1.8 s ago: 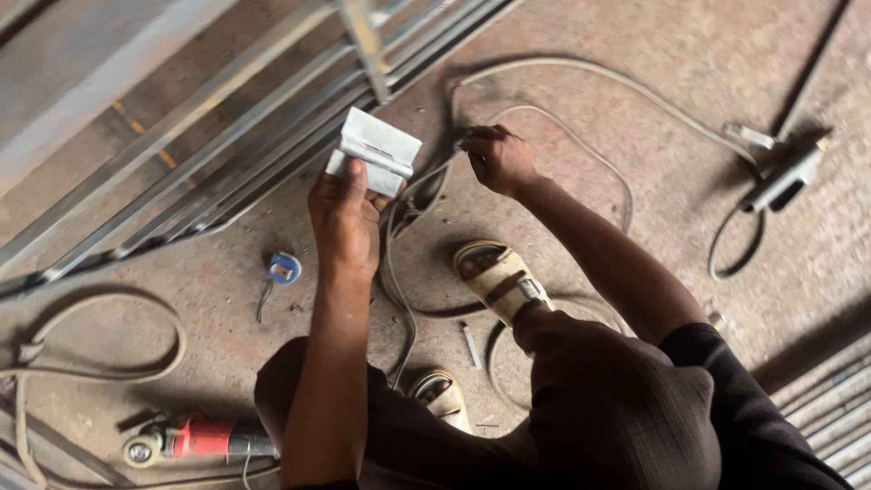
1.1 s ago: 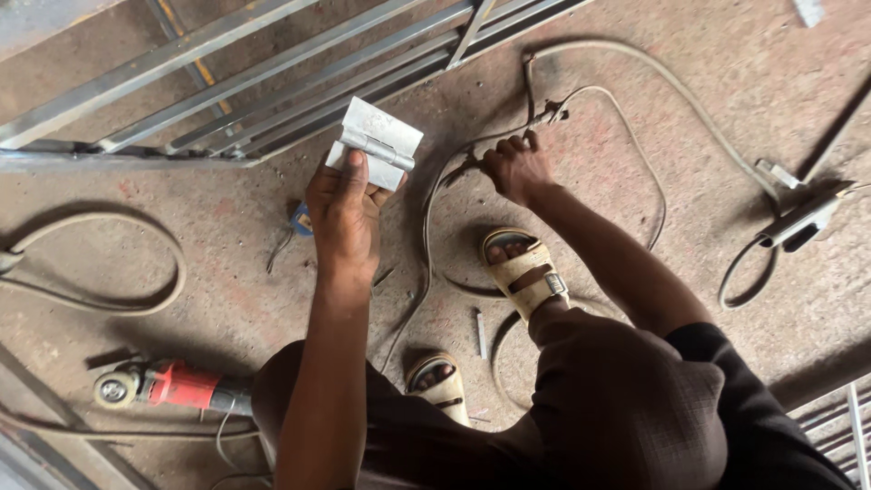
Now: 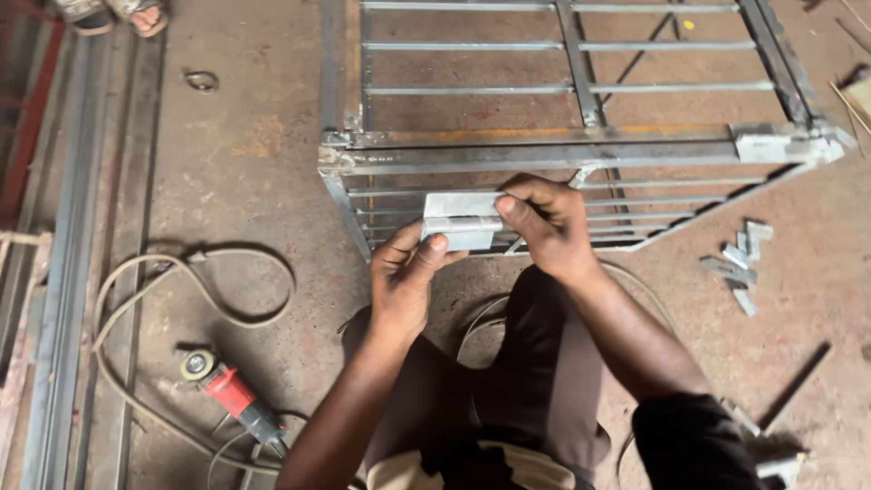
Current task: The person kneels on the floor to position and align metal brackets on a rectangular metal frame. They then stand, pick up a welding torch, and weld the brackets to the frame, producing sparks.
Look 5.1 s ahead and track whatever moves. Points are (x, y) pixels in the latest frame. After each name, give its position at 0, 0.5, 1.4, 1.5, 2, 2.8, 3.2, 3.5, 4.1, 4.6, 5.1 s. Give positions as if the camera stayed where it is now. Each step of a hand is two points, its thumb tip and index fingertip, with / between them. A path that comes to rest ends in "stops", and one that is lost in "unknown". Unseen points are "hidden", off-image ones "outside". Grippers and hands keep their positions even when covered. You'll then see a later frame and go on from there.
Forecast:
silver metal hinge: (461, 222) (490, 191) (478, 169) (471, 178) (445, 160) (416, 144) (421, 160) stops
left hand: (437, 242)/(447, 220) (457, 192)/(442, 159) (451, 167)/(426, 121) (456, 157)/(433, 104) (427, 149)/(442, 135) (412, 177)/(412, 150) (408, 190)/(423, 203) (413, 182)/(420, 192) (405, 173)/(408, 170) (406, 178)/(407, 191) (407, 179)/(411, 170)
right hand: (504, 205)/(499, 209) (526, 171)/(525, 172) (517, 156)/(508, 134) (506, 179)/(494, 169) (478, 192)/(471, 198) (437, 195)/(439, 93) (433, 187)/(427, 96) (432, 186)/(429, 104) stops

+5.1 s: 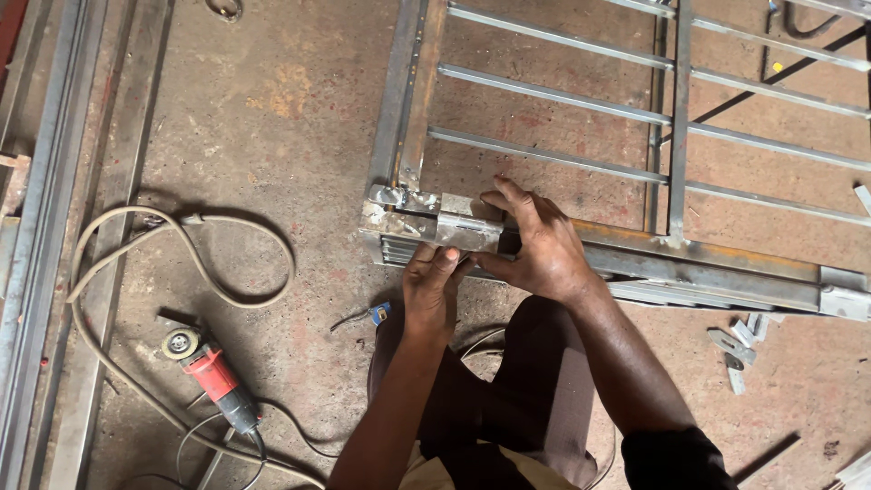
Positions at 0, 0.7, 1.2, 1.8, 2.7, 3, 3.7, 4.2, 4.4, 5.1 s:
silver metal hinge: (470, 225) (444, 224) (438, 220) (438, 221) (452, 230) (453, 218) (462, 215) stops
left hand: (451, 251)/(455, 233) (431, 270)/(449, 246) (443, 290)/(446, 253) (409, 305)/(413, 276) (402, 309)/(417, 278) (401, 277)/(412, 238) (369, 245)/(410, 223) (354, 249)/(393, 231) (351, 249)/(390, 226) (342, 254)/(395, 225)
right hand: (477, 260)/(497, 178) (440, 272)/(467, 168) (424, 263)/(461, 161) (422, 260)/(461, 156) (441, 263)/(487, 165) (457, 258)/(489, 160) (463, 254)/(493, 155) (465, 251)/(495, 152) (465, 254)/(493, 151) (468, 248)/(507, 155)

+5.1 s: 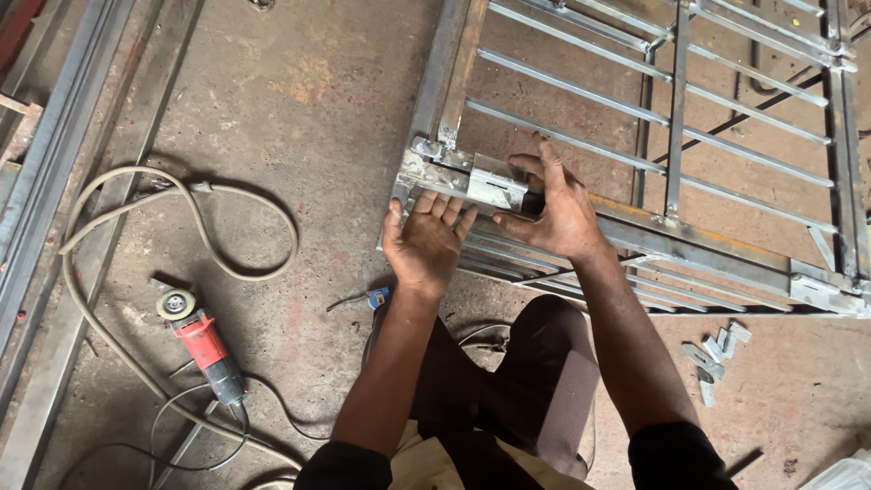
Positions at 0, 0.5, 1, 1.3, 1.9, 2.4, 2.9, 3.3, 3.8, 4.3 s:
silver metal hinge: (497, 185) (498, 187) (503, 196) (506, 193) (511, 199) (506, 190) (507, 186) (513, 192) stops
left hand: (390, 206)/(439, 188) (464, 212)/(473, 200) (472, 224)/(474, 217) (481, 221)/(495, 197) (481, 223)/(482, 217) (488, 219)/(492, 211) (489, 222)/(480, 195) (497, 230)/(489, 193) (549, 223)/(549, 187) (785, 313)/(814, 253)
right hand: (498, 221)/(549, 131) (501, 221)/(547, 133) (500, 226)/(540, 143) (493, 218)/(535, 134) (511, 229)/(549, 142) (505, 224)/(538, 137) (502, 228)/(542, 134) (507, 229)/(546, 138) (668, 280)/(708, 242) (830, 318)/(845, 302)

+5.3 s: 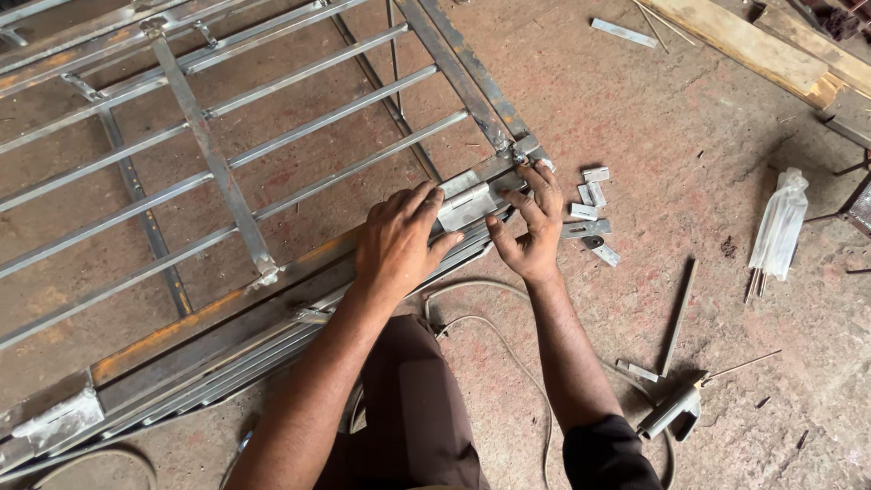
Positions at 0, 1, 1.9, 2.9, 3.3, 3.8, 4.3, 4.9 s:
left hand: (457, 238)/(432, 190) (461, 239)/(436, 191) (473, 253)/(417, 167) (455, 242)/(421, 168) (456, 239)/(426, 177) (459, 239)/(432, 180) (454, 239)/(434, 198) (456, 239)/(435, 213)
right hand: (486, 217)/(500, 194) (487, 215)/(502, 194) (584, 179)/(555, 173) (568, 180)/(552, 190) (560, 178)/(548, 187) stops

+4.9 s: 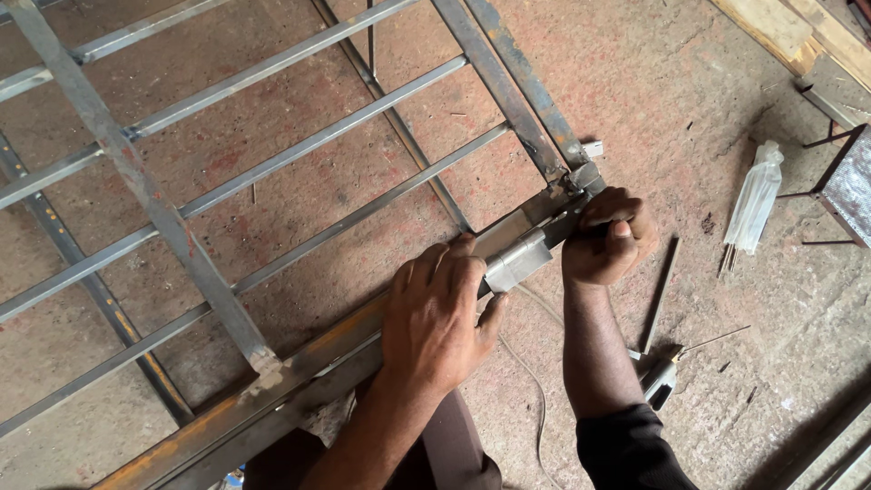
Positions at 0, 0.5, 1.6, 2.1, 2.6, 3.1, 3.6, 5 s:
left hand: (498, 298)/(473, 269) (499, 297)/(472, 274) (515, 307)/(446, 213) (529, 298)/(459, 202) outside outside outside outside
right hand: (623, 227)/(602, 228) (625, 228)/(601, 227) (624, 221)/(601, 222) (613, 171)/(602, 171) (401, 393)/(409, 350) outside/(71, 461) outside/(70, 481) outside/(77, 481)

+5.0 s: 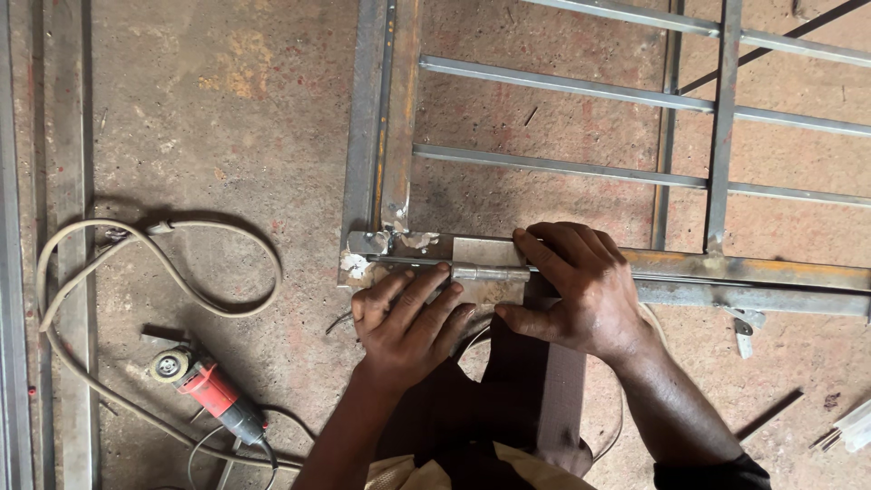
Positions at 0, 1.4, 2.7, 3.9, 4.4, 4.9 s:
left hand: (473, 310)/(456, 290) (451, 329)/(427, 303) (452, 293)/(455, 289) (605, 312)/(607, 304) (510, 402)/(515, 396) (492, 362)/(495, 357)
right hand: (493, 318)/(522, 237) (508, 308)/(533, 229) (510, 298)/(529, 232) unknown

